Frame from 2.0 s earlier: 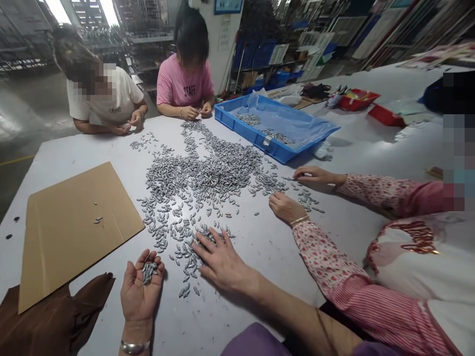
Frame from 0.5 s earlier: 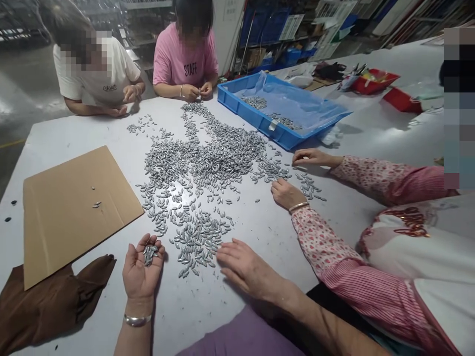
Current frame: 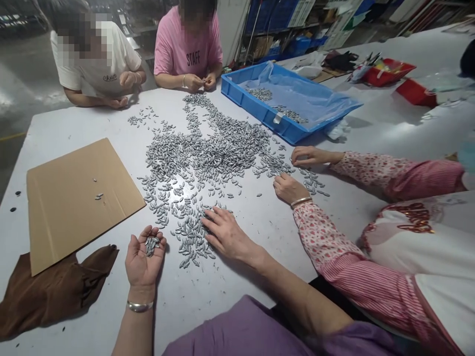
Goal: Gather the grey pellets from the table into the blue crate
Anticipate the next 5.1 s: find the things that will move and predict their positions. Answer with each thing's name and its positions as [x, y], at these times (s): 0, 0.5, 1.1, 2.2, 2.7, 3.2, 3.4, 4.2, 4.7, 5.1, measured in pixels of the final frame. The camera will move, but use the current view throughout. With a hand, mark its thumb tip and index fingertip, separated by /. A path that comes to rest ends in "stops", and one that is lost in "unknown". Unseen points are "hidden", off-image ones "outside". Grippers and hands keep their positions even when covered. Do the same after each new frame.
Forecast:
small handful of grey pellets: [151, 245] [151, 246] [151, 245] [149, 245] [149, 246] [150, 246] [150, 248] [149, 252] [149, 249] [143, 253]
large handful of grey pellets: [195, 237] [196, 237] [192, 237] [194, 238] [194, 238] [194, 238] [187, 240] [188, 246] [187, 236] [191, 222]
left hand: [135, 236]/[147, 230] [136, 236]/[147, 230] [135, 237]/[146, 229] [136, 238]/[144, 230] [137, 239]/[145, 230] [138, 240]/[146, 231] [138, 239]/[146, 231] [138, 239]/[147, 234] [138, 238]/[146, 234] [134, 240]/[140, 239]
right hand: [207, 236]/[200, 221] [220, 259]/[208, 247] [195, 264]/[188, 237] [187, 201]/[189, 184] [208, 176]/[207, 162] [203, 211]/[196, 195] [191, 246]/[182, 223] [166, 216]/[156, 208] [187, 227]/[178, 225] [179, 276]/[166, 267]

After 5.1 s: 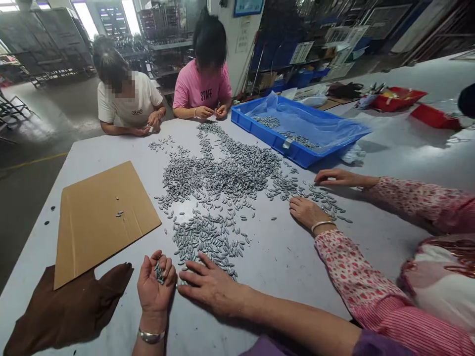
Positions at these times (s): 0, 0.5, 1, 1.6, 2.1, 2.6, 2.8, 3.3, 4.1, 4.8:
single grey pellet: hidden hidden hidden hidden hidden [216, 245] [216, 243] [208, 241] [137, 219] [137, 219]
right hand: [193, 301]/[180, 290] [231, 233]/[226, 221] [232, 254]/[225, 238] [218, 255]/[215, 259] [217, 252]/[217, 258] [216, 246]/[216, 247] [215, 247]/[217, 245] [205, 244]/[206, 243] [183, 220]/[183, 221] [221, 282]/[227, 236]

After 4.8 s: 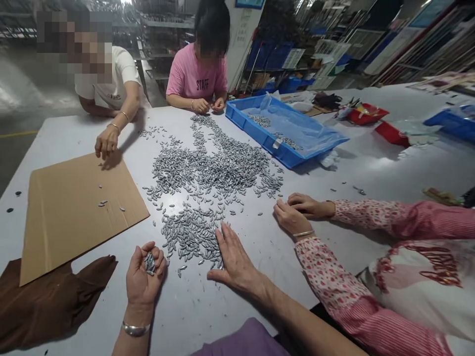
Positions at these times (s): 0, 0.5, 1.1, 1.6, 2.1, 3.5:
large handful of grey pellets: [193, 235] [188, 231] [186, 245] [209, 232] [217, 229] [218, 228]
right hand: [208, 273]/[217, 229] [167, 265]/[163, 230] [172, 247]/[174, 242] [203, 215]/[202, 220] [214, 216]/[209, 210] [215, 213]/[207, 208]

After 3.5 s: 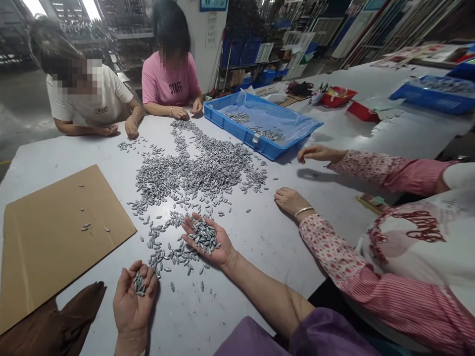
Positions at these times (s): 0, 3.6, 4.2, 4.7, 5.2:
left hand: [131, 269]/[136, 267] [134, 292]/[134, 290] [142, 286]/[148, 290] [170, 261]/[173, 255] [141, 274]/[143, 275]
right hand: [203, 220]/[194, 216] [231, 138]/[230, 149] [196, 263]/[192, 248] [184, 260]/[174, 252] [208, 277]/[205, 272]

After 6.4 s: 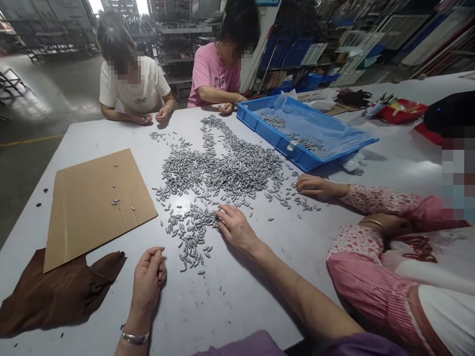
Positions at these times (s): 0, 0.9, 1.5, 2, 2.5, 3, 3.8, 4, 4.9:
large handful of grey pellets: [193, 237] [195, 237] [198, 241] [194, 247] [198, 249] [198, 249] [189, 241] [188, 244] [192, 256]
left hand: [162, 251]/[162, 251] [162, 250]/[163, 250] [163, 250]/[163, 250] [164, 250]/[163, 251] [164, 251]/[164, 251] [183, 275]/[173, 254] [167, 250]/[163, 248] [164, 251]/[162, 249] [179, 255]/[184, 257]
right hand: [220, 221]/[213, 213] [201, 283]/[189, 265] [233, 236]/[226, 226] [206, 264]/[195, 246] [236, 245]/[232, 228] [232, 245]/[231, 231] [176, 281]/[174, 241] [176, 257]/[175, 248] [181, 251]/[181, 252]

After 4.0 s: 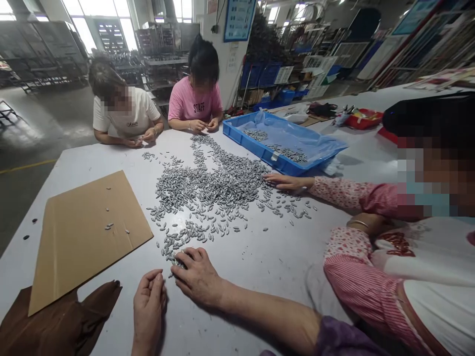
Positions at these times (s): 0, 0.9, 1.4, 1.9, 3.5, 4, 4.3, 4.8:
large handful of grey pellets: [187, 265] [192, 278] [174, 314] [168, 303] [151, 302] [153, 304] [152, 302] [151, 307]
left hand: [162, 276]/[160, 274] [178, 279]/[183, 280] [177, 288]/[179, 282] [165, 286]/[168, 281] [140, 293]/[145, 274] [131, 300]/[140, 277] [126, 300]/[138, 277] [119, 313]/[137, 282]
right hand: [176, 281]/[174, 272] [180, 274]/[180, 275] [166, 310]/[165, 310] [183, 252]/[182, 255] [168, 264]/[161, 267] [166, 275]/[158, 271] [166, 274]/[156, 271] [164, 274]/[153, 273]

